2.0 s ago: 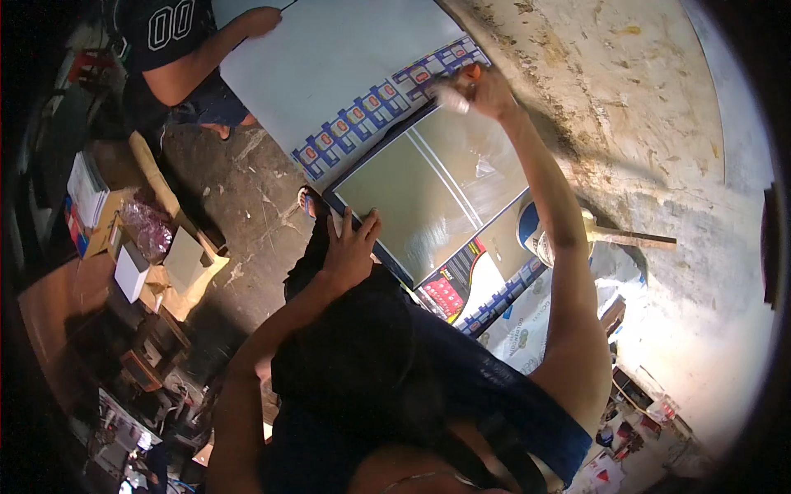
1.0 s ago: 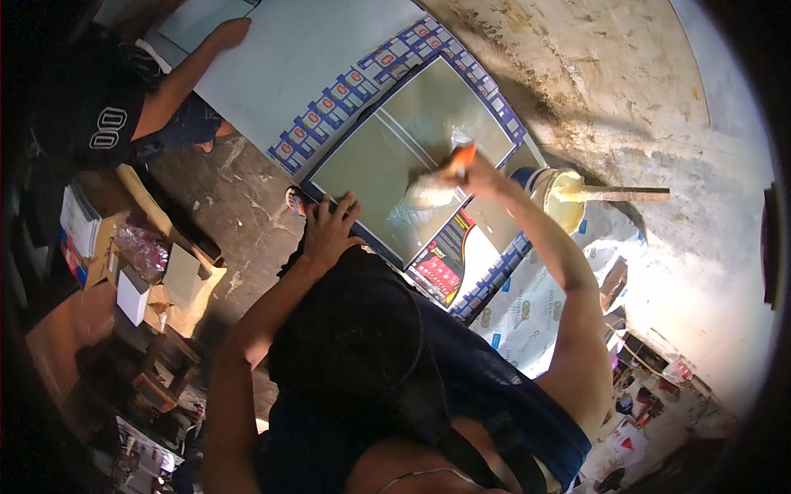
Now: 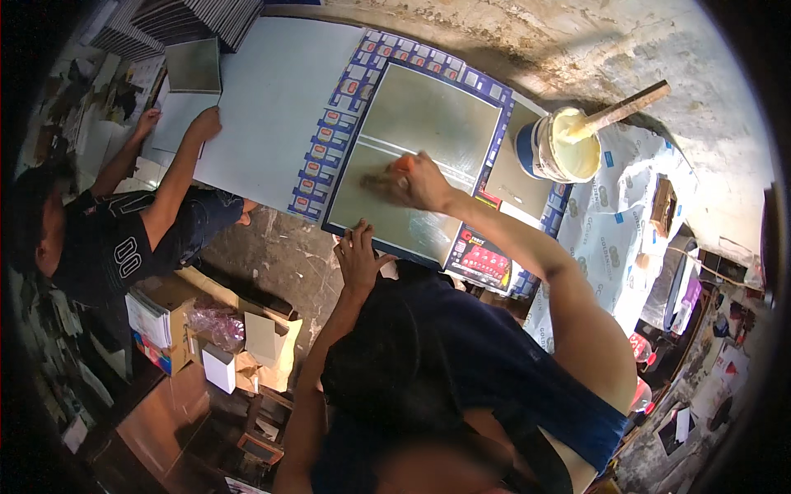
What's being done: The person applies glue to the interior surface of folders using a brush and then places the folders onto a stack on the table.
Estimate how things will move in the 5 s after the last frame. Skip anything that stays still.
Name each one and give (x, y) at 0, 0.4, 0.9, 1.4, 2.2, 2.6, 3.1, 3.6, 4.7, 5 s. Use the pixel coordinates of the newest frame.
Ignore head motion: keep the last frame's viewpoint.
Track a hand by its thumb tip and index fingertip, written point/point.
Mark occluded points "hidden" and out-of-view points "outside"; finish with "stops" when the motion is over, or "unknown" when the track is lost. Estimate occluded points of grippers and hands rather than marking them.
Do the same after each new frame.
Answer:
orange-handled glue brush: (392, 178) (478, 115) (477, 74) (418, 59) (430, 99) (455, 197) (447, 162) (423, 126) (397, 102) (393, 200)
left hand: (395, 254)/(368, 224) (394, 254)/(364, 226) (423, 265)/(391, 242) (458, 271)/(429, 246) (395, 246)/(367, 228) (396, 238)/(358, 219) (384, 212)/(360, 189) (373, 209)/(347, 195) (452, 50)/(422, 50) (444, 57)/(411, 51)
right hand: (398, 170)/(391, 160) (468, 117)/(467, 112) (474, 74)/(480, 66) (412, 70)/(416, 60) (452, 113)/(437, 105) (464, 188)/(452, 186) (458, 167)/(449, 161) (431, 133)/(425, 125) (407, 122)/(391, 108) (397, 197)/(385, 183)

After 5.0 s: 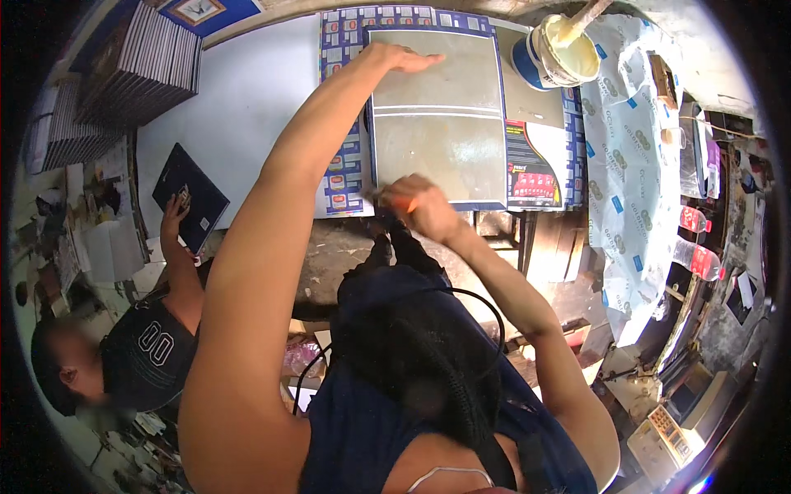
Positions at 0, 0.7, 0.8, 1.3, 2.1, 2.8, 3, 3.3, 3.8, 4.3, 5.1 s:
orange-handled glue brush: (393, 200) (397, 179) (381, 201) (406, 146) (507, 162) (460, 125) (390, 123) (467, 105) (462, 103) (498, 116) (388, 161)
left hand: (444, 57)/(411, 51) (448, 44)/(411, 28) (451, 43)/(413, 30) (442, 30)/(405, 19) (377, 172)/(366, 152) (364, 198)/(347, 172) (367, 196)/(344, 177) (373, 200)/(348, 184) (377, 201)/(350, 179) (377, 213)/(354, 199) (411, 248)/(384, 241)
right hand: (397, 197)/(385, 183) (399, 192)/(390, 175) (394, 211)/(383, 194) (409, 149)/(400, 128) (489, 150)/(496, 154) (438, 113)/(450, 121) (378, 117)/(393, 120) (449, 94)/(462, 99) (444, 93)/(457, 100) (480, 110)/(492, 119) (391, 159)/(381, 155)

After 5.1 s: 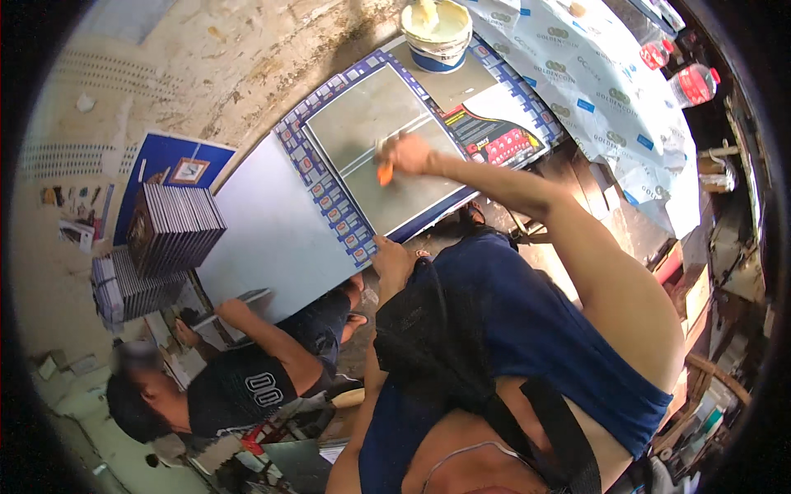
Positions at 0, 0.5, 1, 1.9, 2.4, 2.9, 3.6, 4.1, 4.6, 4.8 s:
orange-handled glue brush: (387, 162) (442, 163) (545, 152) (538, 159) (463, 107) (404, 121) (554, 253) (597, 325) (526, 94) (457, 77)
navy folder with grey-brown lining: (386, 151) (386, 151) (386, 151) (391, 176) (411, 202) (422, 186) (402, 142) (345, 154) (247, 246) (243, 258)
left hand: (411, 248)/(384, 242) (390, 260)/(369, 254) (418, 184)/(408, 168) (397, 226)/(378, 205) (422, 281)/(403, 243) (421, 261)/(405, 220) (344, 130)/(342, 136) (290, 151)/(290, 150) (216, 312)/(210, 307) (275, 361)/(278, 364)
right hand: (390, 159)/(380, 156) (430, 159)/(447, 155) (540, 140)/(541, 143) (525, 157)/(524, 152) (460, 114)/(456, 104) (404, 128)/(399, 116) (548, 256)/(552, 248) (596, 313)/(599, 311) (496, 76)/(497, 77) (450, 67)/(458, 69)

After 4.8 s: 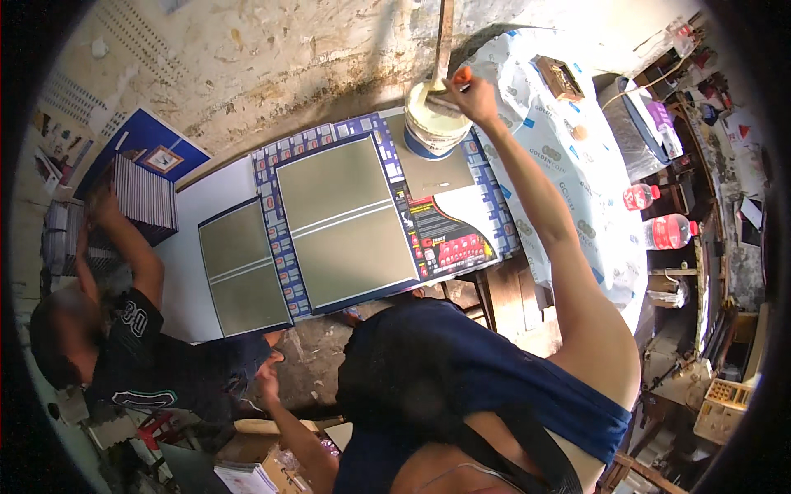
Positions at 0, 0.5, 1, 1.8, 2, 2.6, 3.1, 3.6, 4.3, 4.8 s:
orange-handled glue brush: (452, 90) (461, 73) (437, 79) (324, 152) (366, 153) (389, 226) (365, 254) (421, 254) (374, 160) (356, 129)
left hand: (265, 359)/(267, 362) (297, 377)/(295, 371) (327, 369)/(321, 365) (338, 293)/(314, 250) (340, 297)/(318, 249) (340, 280)/(322, 249) (329, 288)/(298, 253) (342, 294)/(314, 254) (334, 298)/(309, 257) (333, 302)/(308, 260)
right hand: (444, 80)/(455, 82) (455, 54)/(464, 65) (427, 70)/(428, 68) (315, 142)/(307, 122) (346, 142)/(362, 135) (380, 215)/(390, 211) (353, 254)/(361, 251) (405, 249)/(418, 249) (366, 158)/(366, 149) (351, 133)/(348, 125)

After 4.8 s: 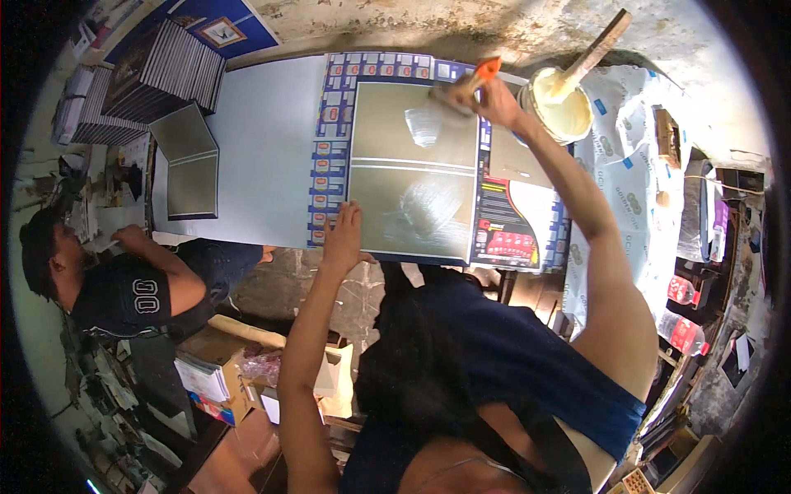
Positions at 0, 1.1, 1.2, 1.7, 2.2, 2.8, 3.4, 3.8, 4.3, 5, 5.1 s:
orange-handled glue brush: (466, 88) (360, 58) (364, 93) (365, 88) (433, 94) (476, 162) (470, 97) (400, 91) (354, 66) (448, 202) (439, 173)
right hand: (459, 90)/(459, 79) (359, 72)/(370, 60) (359, 92)/(369, 82) (358, 99)/(370, 87) (433, 107)/(430, 95) (469, 163)/(481, 159) (464, 107)/(465, 101) (400, 83)/(411, 79) (353, 80)/(358, 73) (447, 222)/(448, 205) (436, 173)/(441, 158)

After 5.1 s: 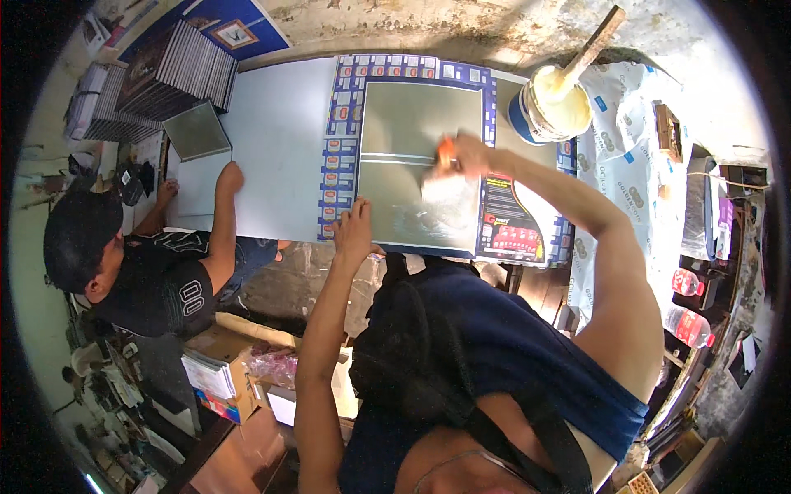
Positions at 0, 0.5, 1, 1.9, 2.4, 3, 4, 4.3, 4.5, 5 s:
orange-handled glue brush: (444, 167) (400, 162) (433, 215) (502, 252) (504, 307) (377, 168) (428, 176) (366, 253) (376, 245) (365, 261)
left hand: (380, 250)/(366, 199) (378, 248)/(363, 199) (374, 246)/(361, 197) (386, 245)/(369, 197) (414, 110)/(404, 94) (434, 106)/(425, 93) (440, 110)/(433, 97) stops
right hand: (440, 166)/(445, 153) (400, 162)/(409, 154) (439, 210)/(438, 202) (499, 242)/(505, 246) (496, 297)/(502, 291) (374, 172)/(369, 151) (422, 183)/(422, 178) (376, 254)/(372, 239) (377, 256)/(373, 240) (370, 265)/(365, 246)

